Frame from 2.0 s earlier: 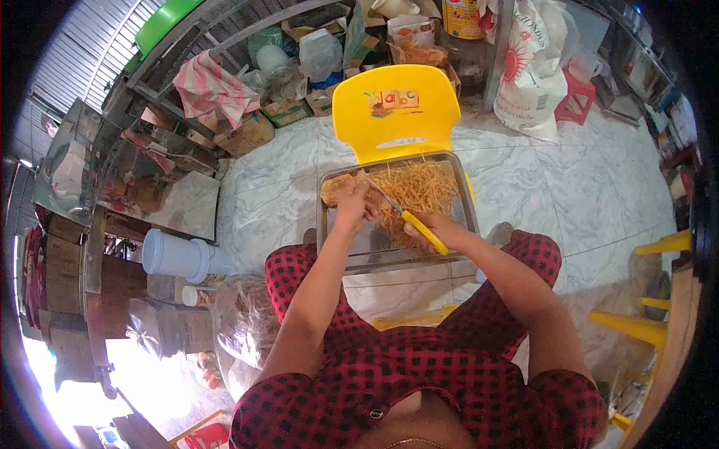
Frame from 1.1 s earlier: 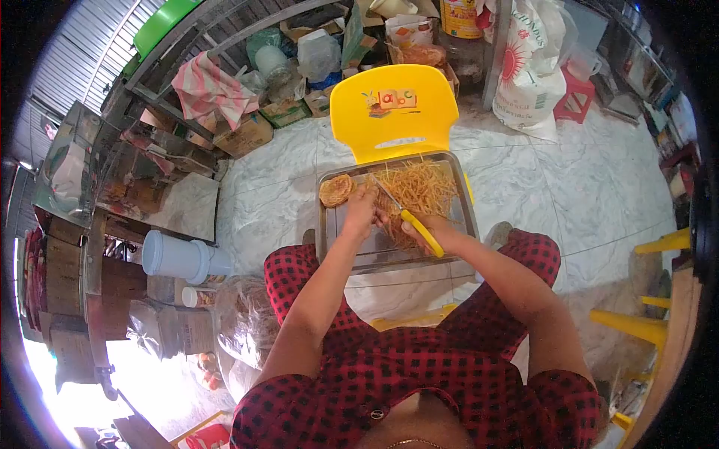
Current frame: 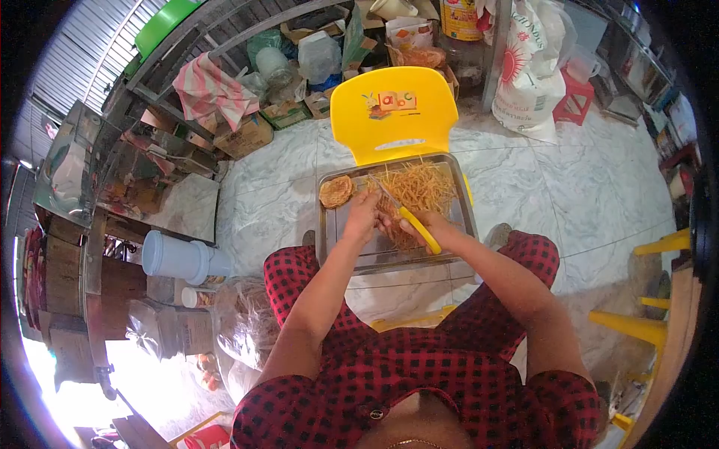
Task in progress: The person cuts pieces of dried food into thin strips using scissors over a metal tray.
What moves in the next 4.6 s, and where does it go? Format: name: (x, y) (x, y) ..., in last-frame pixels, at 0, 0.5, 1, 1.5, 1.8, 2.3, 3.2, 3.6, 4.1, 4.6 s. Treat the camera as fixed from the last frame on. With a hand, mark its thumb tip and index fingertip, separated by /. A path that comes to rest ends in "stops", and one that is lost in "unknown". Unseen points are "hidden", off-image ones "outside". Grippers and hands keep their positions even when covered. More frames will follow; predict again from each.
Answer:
flat piece of dried food: (382, 201) (353, 185) (354, 184) (353, 184) (352, 183) (358, 183) (367, 184) (366, 183) (375, 191) (376, 192)
left hand: (379, 191)/(383, 193) (350, 177)/(352, 178) (350, 174)/(353, 177) (350, 177)/(352, 176) (349, 176)/(351, 175) (357, 179)/(360, 178) (361, 183)/(365, 181) (359, 183)/(363, 181) (373, 188)/(376, 186) (372, 185)/(378, 185)

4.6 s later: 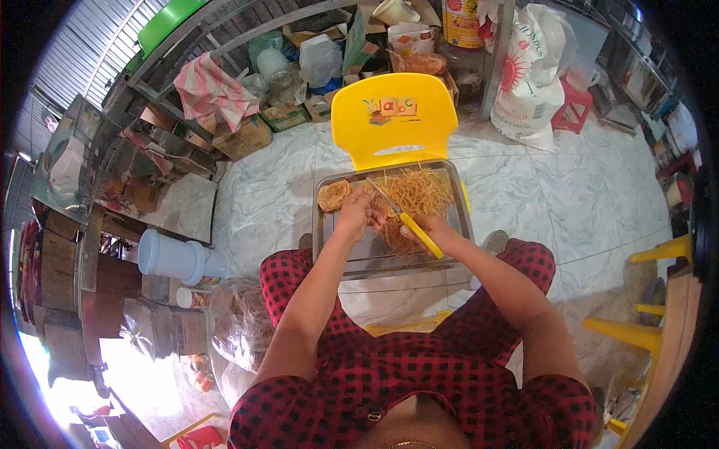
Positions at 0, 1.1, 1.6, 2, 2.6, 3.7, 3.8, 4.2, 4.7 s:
flat piece of dried food: (374, 198) (351, 187) (349, 188) (350, 188) (350, 189) (373, 200) (374, 200) (378, 206) (368, 194)
left hand: (371, 190)/(376, 190) (344, 182)/(351, 181) (344, 181)/(349, 183) (345, 177)/(349, 181) (345, 182)/(349, 181) (370, 191)/(376, 193) (369, 190)/(375, 192) (375, 197)/(382, 196) (361, 186)/(366, 187)

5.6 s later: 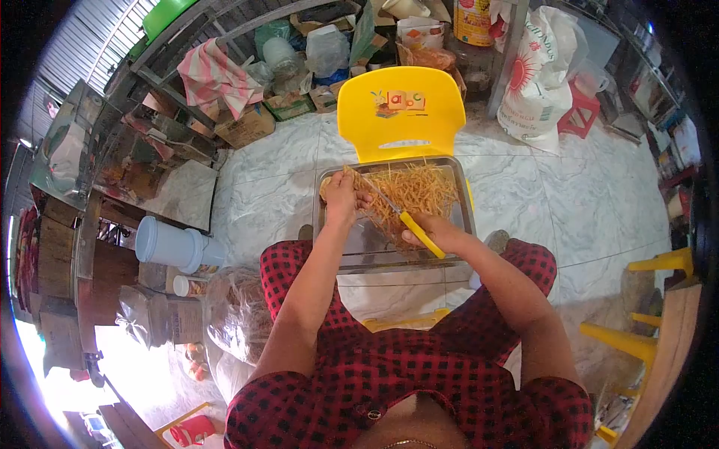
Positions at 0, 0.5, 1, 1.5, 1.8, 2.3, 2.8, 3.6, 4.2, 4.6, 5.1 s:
flat piece of dried food: (356, 183) (355, 182) (360, 183) (361, 183) (366, 185) (371, 187) (378, 193) (357, 181) stops
left hand: (350, 172)/(354, 173) (349, 173)/(354, 175) (355, 175)/(359, 177) (356, 174)/(361, 177) (360, 177)/(364, 178) (366, 180)/(373, 181) (374, 184)/(380, 186) (352, 172)/(356, 175) stops

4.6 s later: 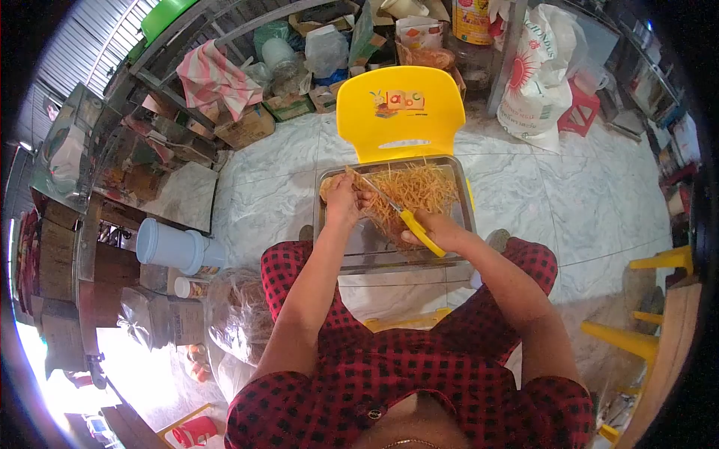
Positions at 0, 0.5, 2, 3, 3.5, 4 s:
right hand: (403, 235)/(415, 220) (403, 230)/(411, 220) (404, 234)/(420, 216) (405, 226)/(406, 232) stops

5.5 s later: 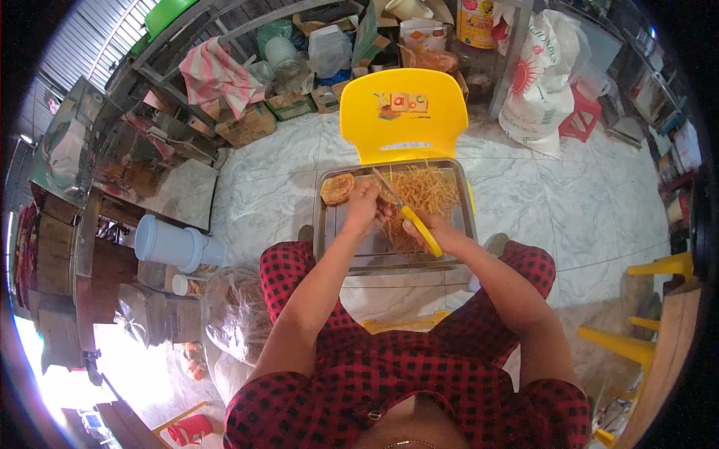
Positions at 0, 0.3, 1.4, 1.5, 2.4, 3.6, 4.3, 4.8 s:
flat piece of dried food: (381, 192) (385, 194) (360, 177) (361, 178) (372, 184) (368, 183) stops
left hand: (375, 182)/(383, 186) (383, 186)/(390, 190) (355, 170)/(363, 174) (355, 171)/(363, 174) (369, 177)/(377, 185) (367, 176)/(373, 181) (357, 171)/(364, 176) (362, 173)/(368, 175)

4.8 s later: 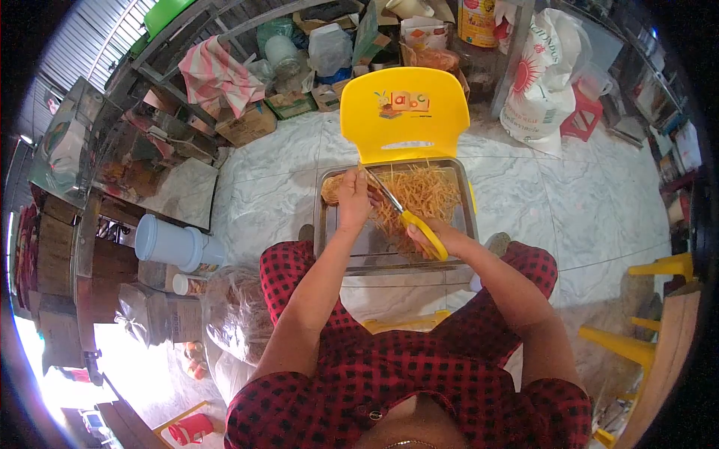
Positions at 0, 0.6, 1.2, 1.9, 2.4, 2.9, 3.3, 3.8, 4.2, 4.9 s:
flat piece of dried food: (365, 180) (364, 180) (376, 188) (383, 193) (363, 181) (366, 182) (365, 181) (372, 184) (371, 186) (379, 190)
left hand: (363, 172)/(369, 175) (360, 173)/(367, 177) (373, 177)/(379, 184) (384, 186)/(388, 191) (359, 173)/(364, 179) (361, 175)/(365, 180) (362, 174)/(368, 178) (370, 177)/(375, 183) (369, 177)/(374, 183) (374, 182)/(377, 187)
right hand: (407, 228)/(409, 237) (406, 229)/(408, 235) (404, 224)/(408, 233) (405, 221)/(407, 231) (404, 230)/(408, 237) (404, 228)/(406, 235) (403, 228)/(407, 235) (404, 225)/(405, 231) (403, 224)/(408, 234) (407, 224)/(407, 219)

